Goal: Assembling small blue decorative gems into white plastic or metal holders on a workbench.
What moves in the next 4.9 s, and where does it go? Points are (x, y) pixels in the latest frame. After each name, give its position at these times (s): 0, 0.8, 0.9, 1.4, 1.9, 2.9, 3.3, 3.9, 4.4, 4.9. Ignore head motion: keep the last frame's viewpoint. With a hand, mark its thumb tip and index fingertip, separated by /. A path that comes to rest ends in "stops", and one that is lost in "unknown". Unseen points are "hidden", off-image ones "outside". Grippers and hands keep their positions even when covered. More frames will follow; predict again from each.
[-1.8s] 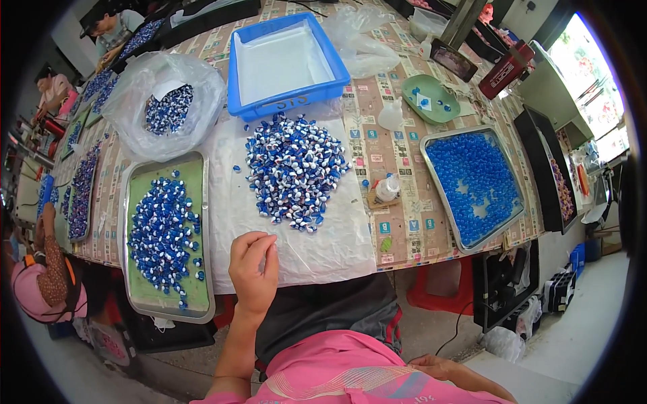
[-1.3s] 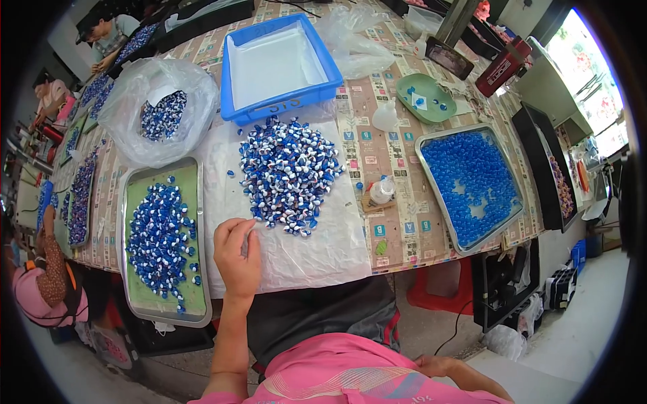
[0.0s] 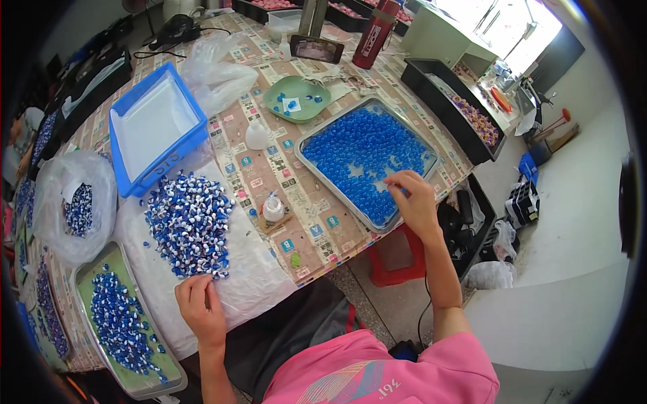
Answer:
small white and blue gem holder: hidden (257, 296) (261, 297) (259, 290) (232, 298) (232, 294) (236, 297) (245, 299) (115, 337) hidden
small blue gem: hidden (376, 178) (377, 177) (316, 224) (255, 228) (231, 295) (237, 298) (246, 299) hidden hidden
left hand: (209, 286)/(208, 280) (257, 299)/(255, 291) (261, 299)/(258, 290) (253, 295)/(253, 281) (228, 305)/(230, 291) (228, 304)/(227, 287) (232, 305)/(233, 288) (242, 305)/(241, 291) (119, 343)/(111, 335) (125, 337)/(112, 328)
right hand: (390, 189)/(387, 182) (381, 181)/(380, 172) (380, 181)/(378, 169) (322, 227)/(316, 217) (261, 233)/(255, 223) (239, 294)/(227, 286) (246, 301)/(235, 292) (253, 300)/(244, 294) (372, 178)/(367, 171) (364, 185)/(361, 174)

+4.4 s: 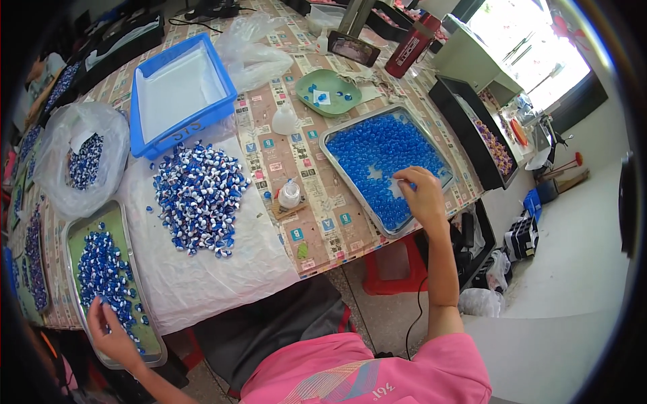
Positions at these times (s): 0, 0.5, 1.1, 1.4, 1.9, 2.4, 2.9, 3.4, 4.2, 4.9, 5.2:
small white and blue gem holder: hidden hidden hidden (219, 260) (246, 269) (247, 265) (239, 273) (242, 270) (259, 278) (95, 308) hidden
small blue gem: hidden hidden (326, 215) (308, 221) (295, 225) (287, 220) (265, 200) (252, 239) (259, 281) hidden hidden
left hand: (105, 306)/(97, 296) (113, 301)/(101, 290) (222, 266)/(220, 254) (218, 268)/(216, 260) (244, 276)/(242, 261) (239, 273)/(241, 257) (234, 282)/(237, 264) (232, 273)/(238, 260) (250, 281)/(255, 271) (98, 308)/(91, 301) (102, 305)/(94, 297)
right hand: (402, 180)/(399, 173) (392, 187)/(391, 175) (330, 222)/(326, 211) (313, 227)/(306, 214) (299, 235)/(293, 223) (294, 223)/(288, 212) (272, 204)/(268, 194) (263, 242)/(253, 232) (270, 282)/(256, 273) (389, 172)/(386, 165) (380, 176)/(379, 167)

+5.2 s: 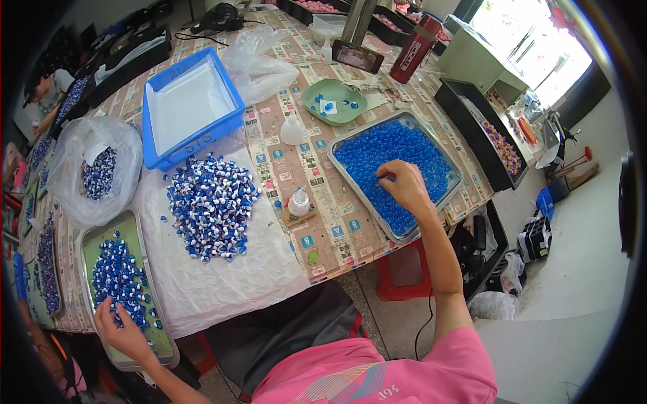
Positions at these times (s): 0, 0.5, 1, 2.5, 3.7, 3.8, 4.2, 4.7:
small white and blue gem holder: hidden hidden hidden (266, 280) (274, 284) (275, 285) (272, 285) (273, 291)
small blue gem: hidden (337, 215) (297, 237) (264, 282) (275, 282) (275, 283) (274, 283) (274, 291)
left hand: (117, 306)/(109, 299) (226, 273)/(221, 261) (226, 248)/(220, 241) (256, 281)/(266, 272) (264, 283)/(272, 284) (264, 284)/(272, 285) (261, 285)/(273, 283) (263, 289)/(271, 282)
right hand: (384, 183)/(383, 174) (344, 221)/(338, 212) (304, 242)/(299, 233) (276, 283)/(266, 278) (286, 285)/(280, 279) (284, 286)/(277, 278) (281, 288)/(268, 275) (282, 291)/(271, 284)

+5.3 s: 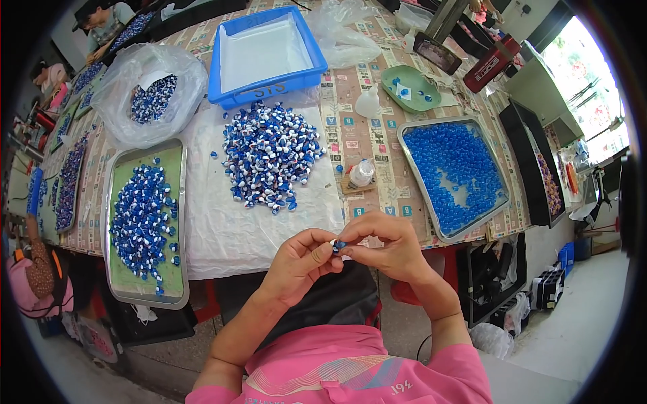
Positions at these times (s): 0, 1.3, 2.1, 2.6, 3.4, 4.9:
small white and blue gem holder: (336, 246) (338, 244) (335, 248) (349, 254) hidden hidden
small blue gem: (341, 245) (341, 243) (339, 250) (351, 255) hidden hidden
left hand: (327, 246)/(336, 239) (327, 244)/(337, 238) (330, 252)/(332, 240) (344, 258)/(348, 247) (134, 240)/(131, 227) (322, 234)/(330, 219)
right hand: (348, 253)/(346, 239) (357, 245)/(354, 236) (347, 256)/(347, 246) (361, 255)/(360, 251) (486, 194)/(486, 186) (464, 194)/(464, 182)

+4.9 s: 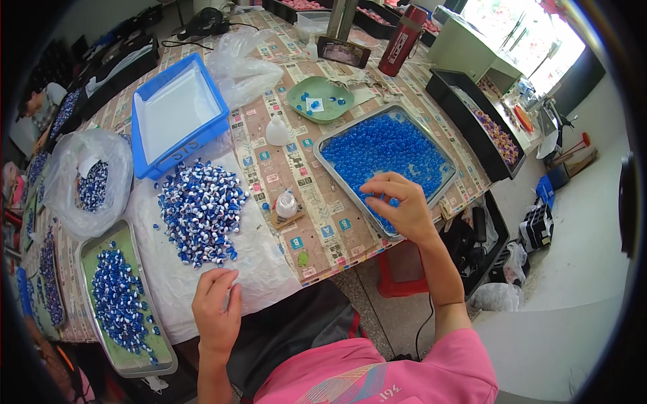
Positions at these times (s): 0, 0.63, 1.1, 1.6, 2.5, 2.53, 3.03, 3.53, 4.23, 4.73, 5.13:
small white and blue gem holder: hidden hidden hidden hidden (236, 271) (237, 276) (221, 292) (236, 282) (254, 290) (115, 309) hidden
small blue gem: (364, 196) (321, 234) (312, 242) (304, 249) (275, 222) (269, 220) (238, 217) (236, 285) (252, 289) hidden hidden
left hand: (233, 288)/(233, 274) (241, 295)/(239, 281) (238, 292)/(236, 280) (226, 244)/(226, 235) (235, 279)/(231, 272) (238, 284)/(233, 274) (214, 297)/(217, 281) (227, 287)/(233, 273) (244, 292)/(250, 281) (117, 314)/(112, 306) (114, 317)/(108, 309)
right hand: (371, 201)/(365, 189) (329, 240)/(322, 228) (320, 249)/(312, 237) (315, 256)/(308, 245) (282, 226)/(276, 217) (276, 222)/(270, 213) (246, 221)/(238, 212) (246, 287)/(236, 280) (261, 292)/(252, 289) (393, 180)/(389, 172) (385, 180)/(384, 173)

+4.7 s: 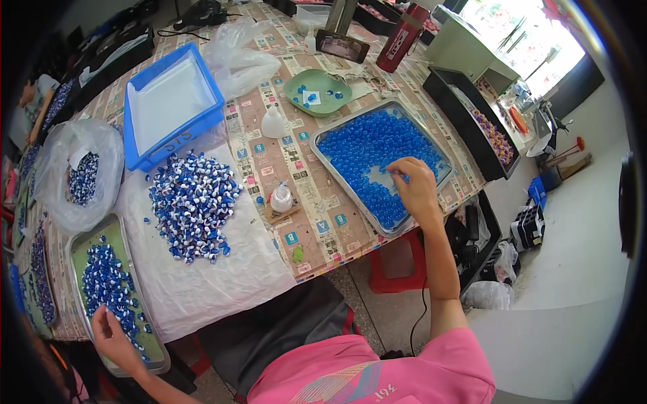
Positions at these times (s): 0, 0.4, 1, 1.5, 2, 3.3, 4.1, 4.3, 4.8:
small white and blue gem holder: hidden hidden hidden (197, 265) (215, 281) (239, 290) (152, 293) hidden hidden
small blue gem: hidden hidden (292, 237) (275, 246) (254, 207) (237, 293) (154, 292) hidden hidden
left hand: (107, 314)/(101, 306) (104, 317)/(98, 309) (213, 281)/(210, 270) (198, 271)/(192, 264) (216, 290)/(214, 280) (234, 297)/(234, 284) (152, 299)/(145, 290) (108, 321)/(101, 314) (110, 318)/(100, 308)
right hand: (394, 175)/(390, 167) (386, 176)/(384, 168) (298, 244)/(293, 234) (283, 252)/(277, 243) (261, 210)/(255, 201) (251, 296)/(240, 292) (362, 204)/(356, 195) (408, 188)/(407, 179) (392, 197)/(390, 182)

